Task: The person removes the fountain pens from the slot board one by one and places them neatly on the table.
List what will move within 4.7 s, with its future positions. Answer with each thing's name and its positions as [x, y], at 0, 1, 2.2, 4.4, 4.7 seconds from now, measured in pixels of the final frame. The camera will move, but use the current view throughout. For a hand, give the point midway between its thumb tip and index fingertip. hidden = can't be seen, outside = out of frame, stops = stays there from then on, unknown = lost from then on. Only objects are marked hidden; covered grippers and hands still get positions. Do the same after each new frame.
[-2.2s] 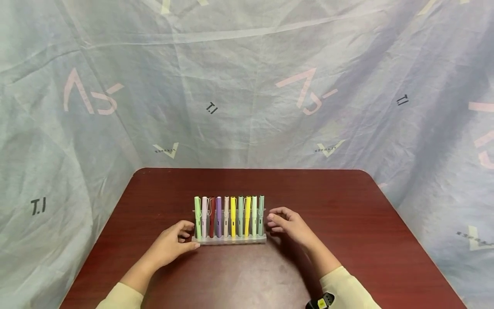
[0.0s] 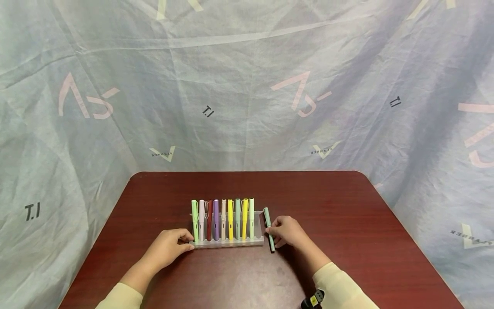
pale mint fountain pen: [252, 219] [252, 219] [251, 220] [272, 231] [272, 231]
right hand: [271, 231] [270, 223] [254, 224] [274, 231] [274, 231]

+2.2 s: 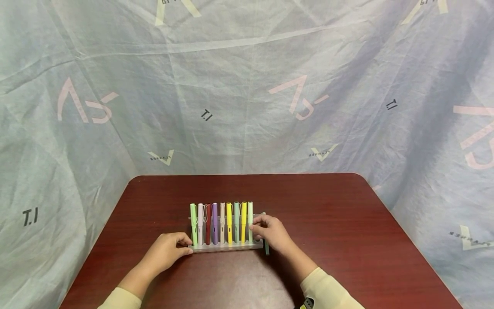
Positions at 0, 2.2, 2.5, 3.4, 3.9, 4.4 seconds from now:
pale mint fountain pen: [250, 222] [270, 233] stops
right hand: [253, 226] [273, 234] [273, 233] [275, 226] [257, 224] [246, 227]

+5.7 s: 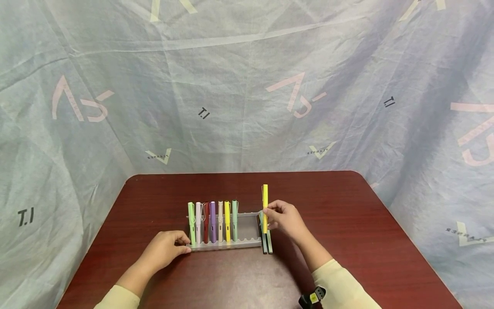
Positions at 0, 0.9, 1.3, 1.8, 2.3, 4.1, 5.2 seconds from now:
yellow fountain pen: [266, 209] [275, 227] [274, 229] stops
sage green fountain pen: [235, 221] [235, 221] [235, 221] [235, 221] [235, 221] [234, 221] [251, 213]
right hand: [266, 211] [277, 229] [277, 232] [276, 232] [277, 232] [237, 227] [251, 216]

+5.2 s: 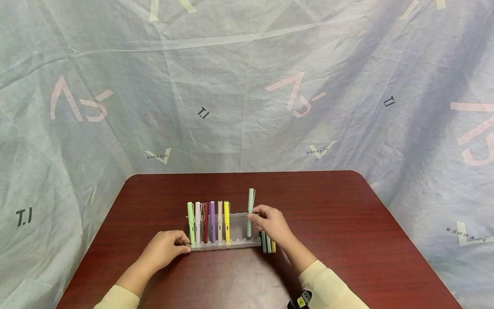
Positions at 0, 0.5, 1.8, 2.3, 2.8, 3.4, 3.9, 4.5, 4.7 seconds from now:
sage green fountain pen: [250, 213] [261, 211] [279, 229] [279, 230] [278, 230] [279, 231] [283, 238] stops
right hand: [251, 216] [261, 214] [281, 231] [281, 233] [280, 232] [281, 228] [272, 220] [238, 224] [233, 225]

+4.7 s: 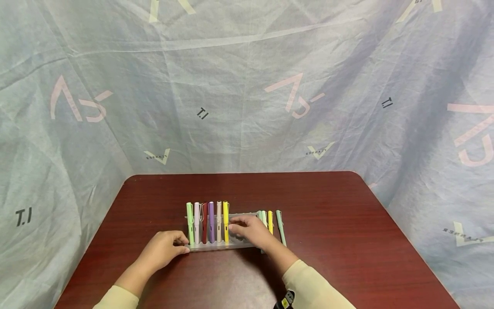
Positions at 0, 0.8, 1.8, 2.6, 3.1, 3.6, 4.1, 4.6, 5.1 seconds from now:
yellow fountain pen: [226, 222] [227, 222] [253, 210] [277, 210] [286, 224] [286, 228] [283, 230] stops
right hand: [231, 225] [229, 229] [253, 215] [277, 213] [287, 227] stops

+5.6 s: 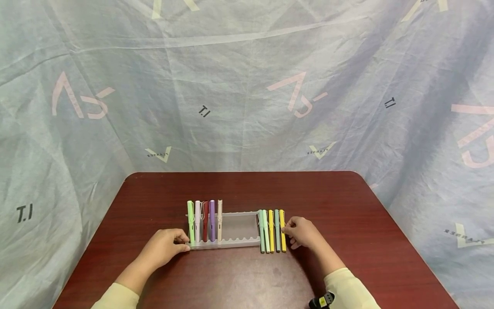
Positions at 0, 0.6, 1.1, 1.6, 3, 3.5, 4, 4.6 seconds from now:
beige fountain pen: [220, 221] [220, 221] [220, 221] [220, 221] [221, 220] [227, 219] [236, 221] [251, 221]
right hand: [287, 231] [284, 222] [262, 220] [241, 224] [223, 224] [228, 223] [238, 225] [252, 224]

